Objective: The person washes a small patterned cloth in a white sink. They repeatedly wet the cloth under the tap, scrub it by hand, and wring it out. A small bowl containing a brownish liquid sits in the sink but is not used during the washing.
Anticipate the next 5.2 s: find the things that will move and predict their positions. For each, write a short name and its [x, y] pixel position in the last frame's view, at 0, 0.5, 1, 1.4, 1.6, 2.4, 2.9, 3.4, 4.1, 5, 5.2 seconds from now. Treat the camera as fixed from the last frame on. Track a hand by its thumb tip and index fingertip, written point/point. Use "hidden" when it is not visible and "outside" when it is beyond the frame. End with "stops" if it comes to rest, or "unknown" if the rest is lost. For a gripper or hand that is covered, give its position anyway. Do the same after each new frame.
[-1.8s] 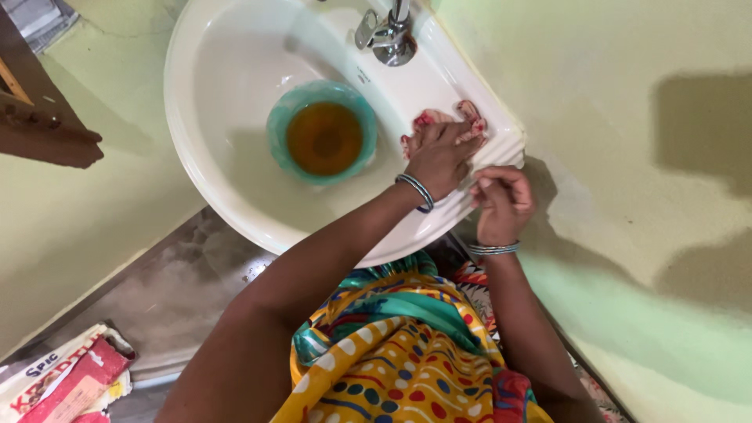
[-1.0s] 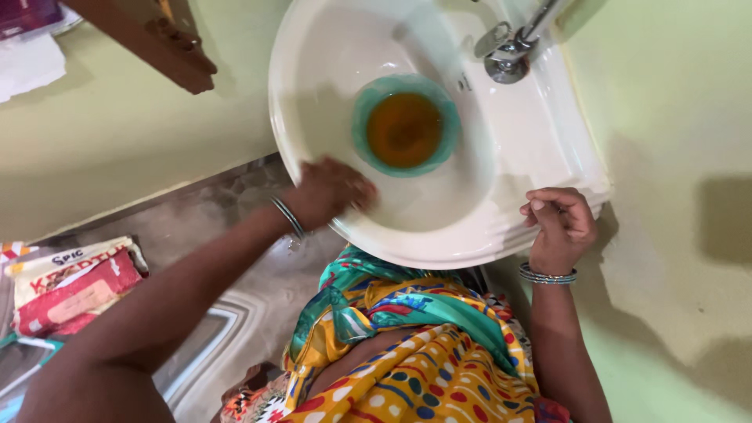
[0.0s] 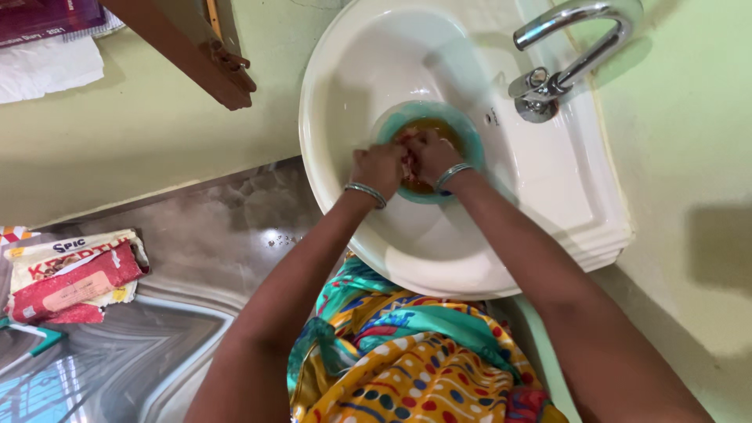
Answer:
pink floral cloth: [408, 156] [405, 160] [448, 136] [448, 133] [435, 153] [423, 150] [455, 99] [475, 91] [430, 141] [435, 147] [433, 160]
left hand: [400, 167]/[402, 158] [406, 188]/[397, 180] [420, 181]/[419, 157] [403, 144]/[410, 133] [397, 133]/[402, 125] [421, 174]/[414, 153] [421, 149]/[430, 130] [419, 149]/[423, 137] [430, 108]/[432, 105] [407, 147]/[395, 126] [434, 180]/[427, 151]
right hand: [416, 164]/[406, 138] [419, 173]/[418, 152] [463, 113]/[470, 101] [483, 102]/[486, 96] [470, 125]/[465, 113] [428, 154]/[429, 144] [454, 74]/[445, 55] unknown

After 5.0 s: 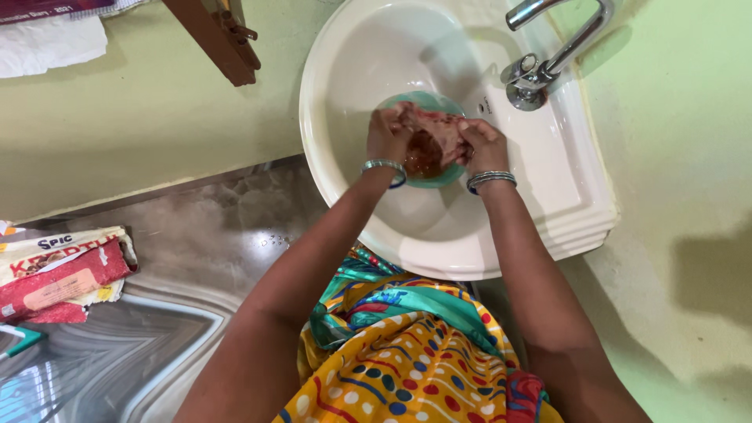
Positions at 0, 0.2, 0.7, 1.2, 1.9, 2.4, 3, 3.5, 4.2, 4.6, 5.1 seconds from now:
pink floral cloth: [437, 132] [435, 143] [421, 159] [417, 149] [408, 111] [430, 128] [419, 158] [420, 145] [452, 127] [438, 141] [433, 112]
left hand: [410, 131]/[399, 112] [436, 162]/[429, 134] [422, 143]/[417, 138] [389, 109]/[390, 111] [361, 69]/[359, 70] [423, 97]/[429, 90] [413, 155]/[417, 137] [425, 124]/[428, 127] [426, 104]/[424, 108] [438, 123]/[432, 106] [401, 76]/[397, 56]
right hand: [457, 127]/[456, 128] [452, 136]/[451, 127] [433, 154]/[433, 137] [441, 175]/[437, 163] [460, 106]/[476, 94] [456, 121]/[456, 113] [422, 157]/[426, 161] [423, 145]/[428, 121] [485, 118]/[492, 90] [459, 124]/[474, 114] [501, 94]/[507, 85]

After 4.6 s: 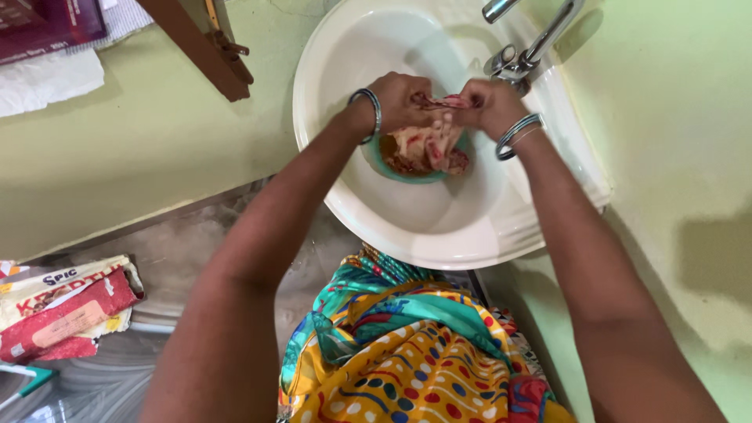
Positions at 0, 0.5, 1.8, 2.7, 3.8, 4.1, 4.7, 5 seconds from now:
pink floral cloth: [431, 139] [424, 110] [419, 148] [460, 74] [422, 140] [402, 148] [419, 106] [444, 81]
left hand: [430, 121]/[422, 104] [389, 78]/[383, 60] [415, 133]/[413, 137] [437, 113]/[440, 112] [407, 154]/[402, 132] [414, 176]/[403, 163] [397, 66]/[421, 68] [456, 47]/[464, 36]
right hand: [451, 120]/[463, 108] [488, 86]/[493, 76] [426, 143]/[426, 125] [530, 21]/[532, 19] [430, 124]/[426, 121] [408, 141]/[406, 129] [435, 82]/[426, 65] [475, 29]/outside

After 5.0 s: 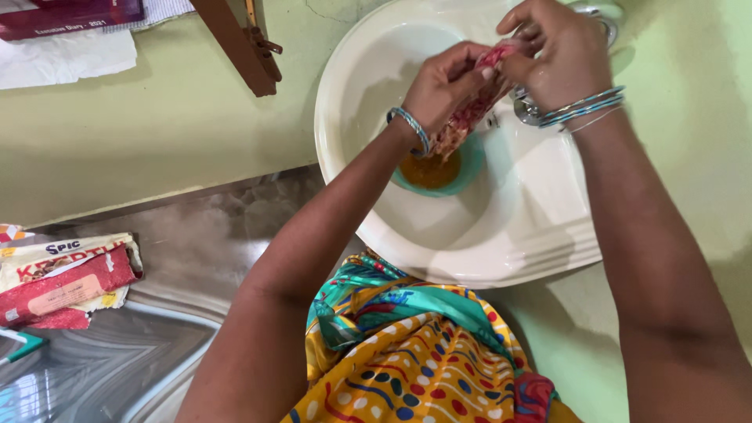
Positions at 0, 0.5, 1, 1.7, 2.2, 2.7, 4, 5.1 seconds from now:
pink floral cloth: [472, 103] [484, 113] [459, 100] [447, 125] [452, 126] [450, 161] [454, 166] [434, 62]
left hand: [487, 73]/[496, 64] [504, 61]/[515, 47] [431, 57]/[427, 41] [428, 100]/[452, 112] [429, 124]/[439, 109] [467, 167]/[457, 162] [445, 160]/[451, 121] [431, 71]/[427, 63]
right hand: [509, 59]/[508, 32] [527, 75]/[541, 32] [448, 131]/[457, 119] [453, 130]/[447, 100] [476, 101]/[486, 79] [473, 165]/[447, 130] [456, 145]/[457, 137] [438, 70]/[444, 57]

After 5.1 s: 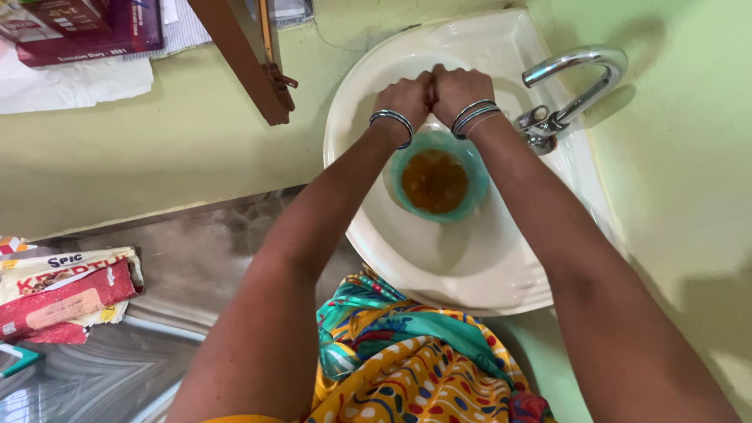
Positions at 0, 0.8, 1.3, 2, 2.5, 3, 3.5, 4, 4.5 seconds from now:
pink floral cloth: [431, 92] [457, 220] [470, 199] [449, 211] [458, 213] [458, 168] [449, 196] [458, 211] [472, 217]
left hand: [428, 100]/[424, 93] [462, 239]/[457, 237] [461, 203]/[461, 191] [452, 227]/[444, 227] [460, 228]/[451, 218] [450, 173]/[453, 144] [454, 194]/[454, 173] [457, 212]/[456, 191] [455, 215]/[446, 212]
right hand: [435, 99]/[440, 87] [461, 212]/[463, 202] [461, 211]/[470, 197] [477, 239]/[472, 202] [460, 205]/[463, 198] [448, 177]/[454, 168] [432, 210]/[436, 196] [442, 223]/[446, 216] [480, 237]/[487, 209]

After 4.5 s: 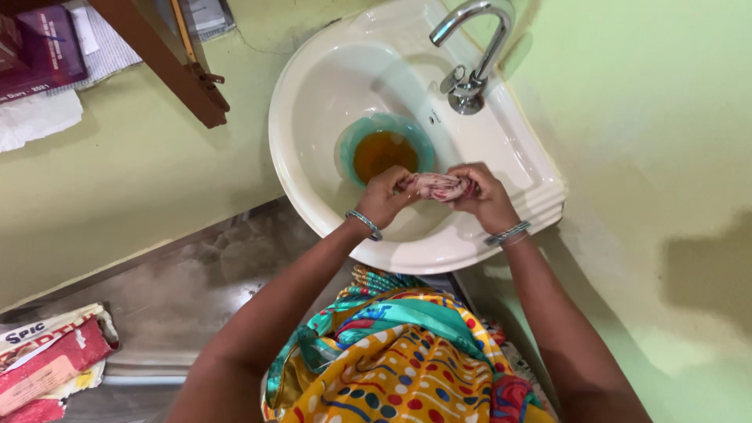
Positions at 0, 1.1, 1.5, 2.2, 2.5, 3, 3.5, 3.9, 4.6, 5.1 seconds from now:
pink floral cloth: [437, 187] [440, 220] [473, 224] [455, 203] [468, 239] [494, 235] [596, 265] [554, 203] [484, 150] [465, 121]
left hand: [420, 188]/[412, 187] [333, 174]/[336, 172] [379, 206]/[373, 194] [452, 225]/[461, 210] [464, 238]/[453, 233] [448, 216]/[450, 218] [473, 207]/[477, 207] [449, 187]/[440, 180] [490, 183]/[490, 150] [476, 152]/[477, 119]
right hand: [448, 203]/[449, 177] [500, 231]/[506, 217] [529, 239]/[520, 215] [468, 261]/[466, 240] [485, 242]/[486, 239] [568, 235]/[576, 230] [746, 276]/[751, 286] [679, 181]/[690, 181] [499, 184]/[500, 164] [492, 154]/[492, 130]

